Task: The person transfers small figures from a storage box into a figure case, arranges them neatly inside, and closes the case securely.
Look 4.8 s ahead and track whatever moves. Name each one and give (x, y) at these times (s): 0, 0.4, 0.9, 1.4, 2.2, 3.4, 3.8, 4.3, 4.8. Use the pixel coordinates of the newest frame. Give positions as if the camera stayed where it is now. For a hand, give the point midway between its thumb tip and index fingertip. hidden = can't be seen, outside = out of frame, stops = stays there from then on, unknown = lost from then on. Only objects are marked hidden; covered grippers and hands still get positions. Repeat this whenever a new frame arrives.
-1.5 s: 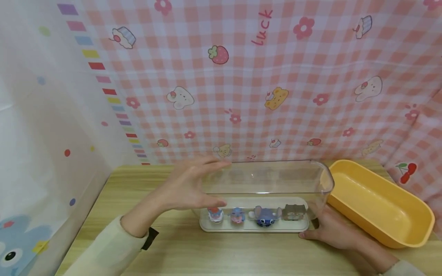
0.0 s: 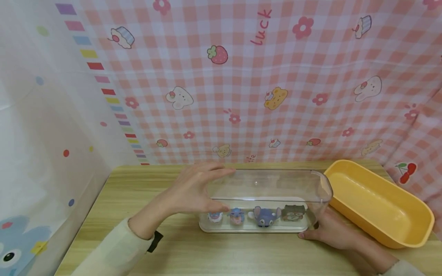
right hand: (290, 208) (289, 210) (289, 218) (288, 219) (289, 220) (289, 216) stops

